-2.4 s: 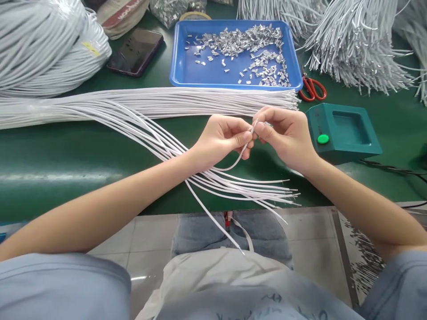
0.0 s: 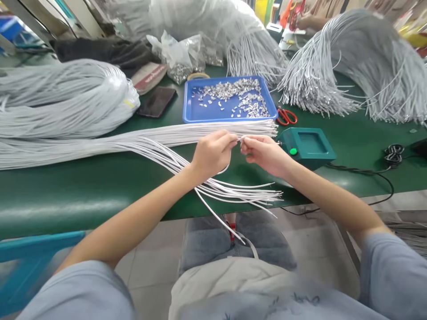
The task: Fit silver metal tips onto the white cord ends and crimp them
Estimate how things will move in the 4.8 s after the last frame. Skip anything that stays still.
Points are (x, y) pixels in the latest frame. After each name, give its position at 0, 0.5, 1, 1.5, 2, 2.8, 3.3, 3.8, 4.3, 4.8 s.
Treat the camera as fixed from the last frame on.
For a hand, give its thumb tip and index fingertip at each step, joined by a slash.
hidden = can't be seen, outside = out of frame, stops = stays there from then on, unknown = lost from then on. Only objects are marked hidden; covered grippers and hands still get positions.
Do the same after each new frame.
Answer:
white cord: (225, 169) (241, 165) (239, 164) (239, 165) (251, 183) hidden hidden hidden hidden hidden
white cord: hidden hidden hidden hidden hidden (219, 132) (238, 117) (234, 171) (238, 173) (237, 173)
left hand: (234, 141)/(237, 144) (253, 151)/(258, 142) (254, 149)/(253, 141) (253, 150)/(253, 142) (261, 171)/(264, 168) (211, 135)/(211, 136) (224, 128)/(218, 138) (270, 153)/(259, 164) (249, 148)/(243, 154) (250, 150)/(244, 155)
right hand: (244, 139)/(245, 144) (268, 146)/(267, 146) (268, 146)/(270, 149) (275, 133)/(270, 133) (273, 132)/(257, 131) (237, 172)/(228, 180) (236, 166)/(227, 171) (239, 151)/(228, 150) (242, 145)/(238, 131) (243, 140)/(241, 132)

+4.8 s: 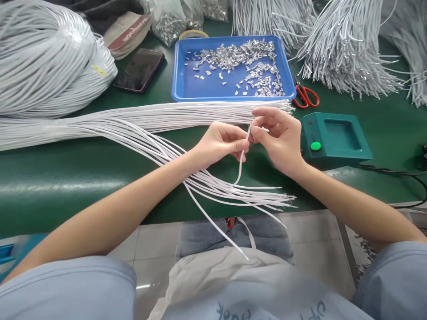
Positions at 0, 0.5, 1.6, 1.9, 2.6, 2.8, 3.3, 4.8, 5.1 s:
right hand: (250, 128)/(247, 116) (255, 126)/(242, 122) (248, 131)/(252, 117) (248, 133)/(253, 116) (253, 128)/(255, 116) (253, 125)/(254, 115) (248, 131)/(252, 111) (252, 126)/(257, 115) (249, 132)/(258, 121)

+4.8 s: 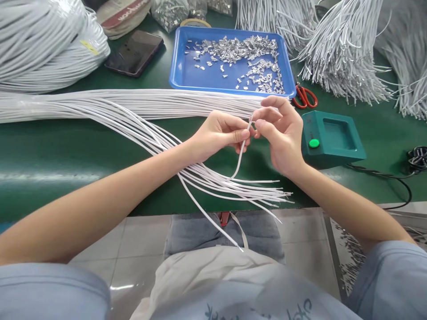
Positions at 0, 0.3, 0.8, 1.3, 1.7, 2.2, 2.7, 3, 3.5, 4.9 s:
white cord: (238, 165) (239, 166) (236, 164) (237, 166) (239, 166) (238, 166) (240, 166) (230, 159) (234, 162) (237, 162)
left hand: (260, 135)/(253, 142) (262, 138)/(256, 144) (265, 141)/(247, 142) (263, 143)/(248, 143) (262, 134)/(252, 140) (264, 136)/(249, 139) (270, 140)/(253, 150) (240, 127)/(244, 135) (264, 130)/(255, 139) (262, 131)/(264, 118)
right hand: (252, 117)/(258, 108) (250, 123)/(258, 114) (262, 118)/(255, 105) (249, 123)/(256, 104) (261, 114)/(258, 102) (259, 114)/(251, 105) (253, 126)/(261, 119) (248, 132)/(250, 121) (252, 120)/(247, 112) (273, 138)/(277, 133)

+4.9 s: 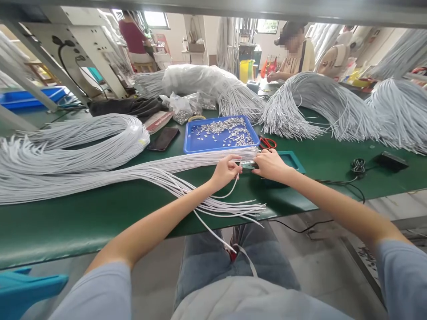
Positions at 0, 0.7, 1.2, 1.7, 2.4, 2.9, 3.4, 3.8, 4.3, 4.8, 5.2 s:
white cord: (232, 190) (233, 191) (232, 192) (247, 195) hidden hidden hidden hidden hidden hidden hidden
white cord: hidden hidden hidden hidden (204, 160) (204, 154) (237, 213) (227, 192) stops
left hand: (243, 167)/(243, 160) (242, 170)/(243, 164) (241, 171)/(241, 165) (261, 192)/(259, 190) (198, 165)/(201, 169) (198, 157)/(199, 159) (259, 204)/(258, 210) (232, 170)/(233, 171) (235, 173)/(233, 175) (237, 174)/(233, 174) (239, 177)/(232, 176)
right hand: (253, 170)/(257, 167) (254, 168)/(257, 168) (257, 153)/(252, 152) (246, 151)/(237, 150) (222, 202)/(218, 205) (223, 201)/(218, 204) unknown

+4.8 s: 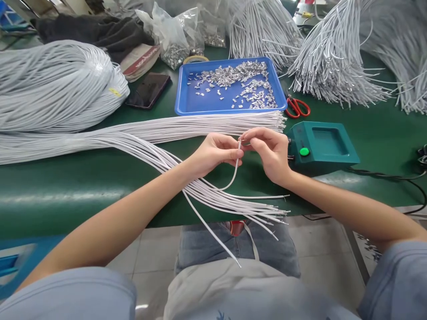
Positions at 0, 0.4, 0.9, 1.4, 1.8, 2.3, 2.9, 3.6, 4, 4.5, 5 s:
right hand: (248, 137)/(244, 142) (241, 141)/(245, 133) (244, 141)/(246, 130) (244, 141)/(243, 131) (246, 139)/(247, 139) (254, 139)/(251, 139) (256, 138)/(248, 144) (242, 140)/(249, 134) (251, 142)/(253, 142) (253, 146)/(246, 146) (245, 140)/(248, 143)

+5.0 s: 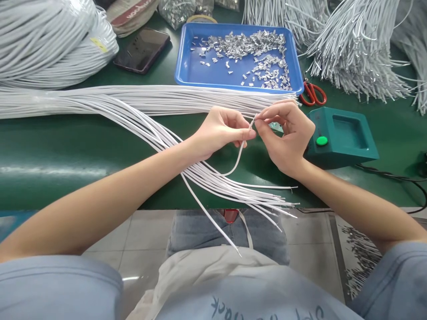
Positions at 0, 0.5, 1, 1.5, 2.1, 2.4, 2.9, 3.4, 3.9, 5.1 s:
white cord: (237, 163) (238, 161) (237, 163) (233, 158) (225, 157) (222, 156) (242, 161) (243, 155) (243, 154) hidden
left hand: (267, 135)/(246, 135) (267, 133)/(247, 135) (271, 137)/(255, 138) (250, 119)/(248, 123) (257, 127)/(250, 131) (244, 119)/(245, 126) (266, 134)/(274, 120) (268, 132)/(268, 120) (267, 133)/(267, 120) (261, 153)/(256, 157)
right hand: (258, 120)/(261, 123) (256, 113)/(250, 122) (258, 124)/(262, 136) (259, 116)/(258, 121) (260, 114)/(254, 124) (249, 119)/(252, 129) (285, 133)/(286, 128) (287, 130)/(287, 130) (291, 119)/(288, 127) unknown

